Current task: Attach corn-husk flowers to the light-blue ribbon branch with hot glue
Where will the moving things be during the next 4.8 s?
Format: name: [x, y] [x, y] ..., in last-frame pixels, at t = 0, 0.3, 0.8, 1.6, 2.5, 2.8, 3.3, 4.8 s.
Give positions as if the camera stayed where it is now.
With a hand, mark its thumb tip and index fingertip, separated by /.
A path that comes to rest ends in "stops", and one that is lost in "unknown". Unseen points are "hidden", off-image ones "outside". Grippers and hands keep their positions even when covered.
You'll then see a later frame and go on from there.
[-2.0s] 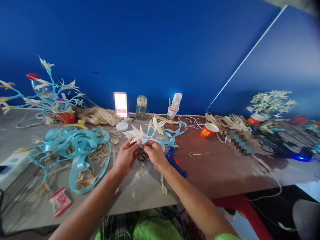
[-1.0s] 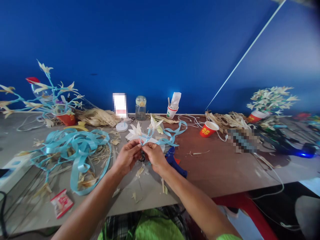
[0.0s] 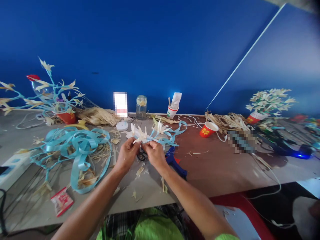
light-blue branch with corn-husk flowers: [144, 138] [144, 138] [144, 140] [147, 148] [147, 145] [144, 142] [146, 141] [129, 126]
thin wooden stick: [163, 183] [163, 183] [163, 183] [163, 183] [161, 181] [163, 170] [157, 160] [165, 172]
loose light-blue ribbon strip: [173, 134] [173, 134] [173, 134] [171, 134] [169, 140] [170, 136] [166, 124] [169, 130]
left hand: [142, 142]/[141, 145] [142, 144]/[142, 144] [138, 144]/[141, 145] [142, 148]/[143, 147] [142, 148]/[145, 147] [137, 146]/[140, 146] [139, 147]/[142, 148] [131, 137]/[128, 134]
right hand: [143, 144]/[144, 150] [144, 145]/[144, 150] [143, 148]/[143, 155] [151, 154]/[153, 161] [172, 142]/[172, 146] [171, 130]/[171, 134] [159, 111]/[159, 113] [162, 116]/[159, 114]

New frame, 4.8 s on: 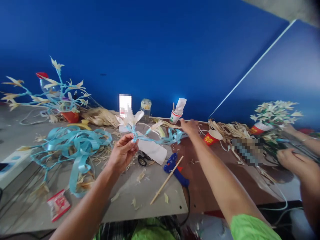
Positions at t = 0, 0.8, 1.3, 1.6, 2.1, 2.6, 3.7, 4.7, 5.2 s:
light-blue branch with corn-husk flowers: [133, 130] [139, 134] [145, 138] [146, 139] [148, 140] [148, 140] [152, 141] [153, 145] [145, 137]
left hand: [135, 142]/[132, 138] [140, 145]/[137, 142] [143, 149]/[142, 145] [144, 149]/[140, 145] [147, 150]/[144, 148] [145, 150]/[141, 146] [147, 148]/[143, 144] [145, 152]/[146, 148] [145, 150]/[145, 145]
right hand: [167, 122]/[163, 119] [141, 145]/[142, 142] [144, 148]/[144, 146] [147, 145]/[149, 143] [150, 146]/[152, 144] [148, 154]/[147, 149] [148, 151]/[152, 153] [147, 147]/[148, 149] [145, 147]/[144, 149]

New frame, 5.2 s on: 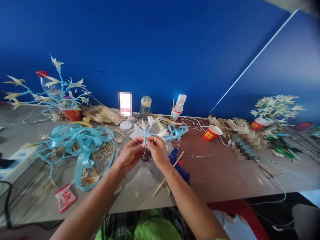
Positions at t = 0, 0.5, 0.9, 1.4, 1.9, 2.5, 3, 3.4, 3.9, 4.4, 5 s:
light-blue branch with corn-husk flowers: [146, 133] [143, 131] [141, 132] [143, 132] [143, 131] [141, 130] [141, 131] [140, 131] [138, 129] [139, 132] [141, 135]
left hand: [146, 145]/[146, 141] [147, 146]/[146, 143] [150, 144]/[147, 146] [148, 143]/[143, 142] [147, 143]/[143, 142] [146, 142]/[142, 141] [146, 142]/[142, 140] [145, 141]/[142, 140] [142, 140]/[138, 139] [141, 139]/[138, 138] [142, 143]/[140, 140]
right hand: [146, 142]/[145, 144] [151, 145]/[149, 147] [151, 145]/[148, 147] [148, 144]/[149, 145] [147, 138]/[148, 143] [146, 136]/[145, 139] [147, 136]/[147, 145] [149, 136]/[148, 141] [146, 141]/[146, 139] [143, 140]/[142, 136] [147, 138]/[145, 135]

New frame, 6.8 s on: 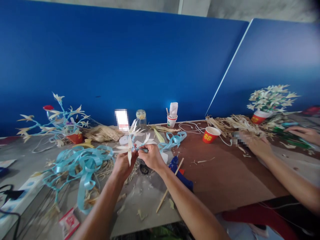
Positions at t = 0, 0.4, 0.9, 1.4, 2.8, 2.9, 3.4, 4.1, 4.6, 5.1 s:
light-blue branch with corn-husk flowers: [134, 143] [137, 141] [134, 148] [134, 150] [129, 148] [130, 148] [133, 145] [133, 148] [128, 147] [142, 143]
left hand: [136, 150]/[135, 146] [136, 152]/[137, 147] [133, 154]/[135, 158] [133, 161]/[134, 161] [132, 156]/[131, 159] [132, 155]/[132, 158] [137, 152]/[137, 154] [134, 157]/[134, 154] [136, 155]/[134, 154] [137, 155]/[139, 152]
right hand: [140, 151]/[137, 152] [137, 154]/[134, 155] [136, 161]/[139, 161] [135, 165]/[139, 162] [137, 159]/[138, 158] [136, 159]/[138, 159] [138, 158]/[135, 158] [137, 158]/[136, 160] [137, 159]/[132, 161] [138, 155]/[139, 155]

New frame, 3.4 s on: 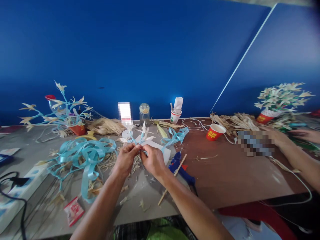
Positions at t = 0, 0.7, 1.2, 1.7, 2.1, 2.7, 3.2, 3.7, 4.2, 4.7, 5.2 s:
light-blue branch with corn-husk flowers: [137, 139] [137, 141] [132, 140] [146, 137] [142, 140] [133, 139] [130, 140] [130, 141] [131, 139] [132, 139] [136, 137]

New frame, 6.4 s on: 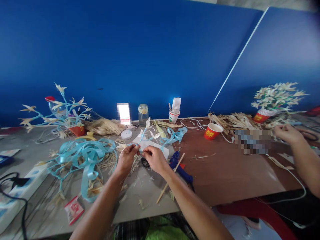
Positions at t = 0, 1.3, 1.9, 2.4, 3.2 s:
blue hot glue gun: [178, 167] [176, 165] [185, 145] [161, 153] [159, 152]
thin wooden stick: [170, 178] [175, 164] [178, 157] [181, 149] [181, 149]
right hand: [143, 153]/[142, 155] [182, 175]/[184, 158] [190, 148]/[183, 147] [159, 156]/[156, 156] [156, 156]/[156, 160]

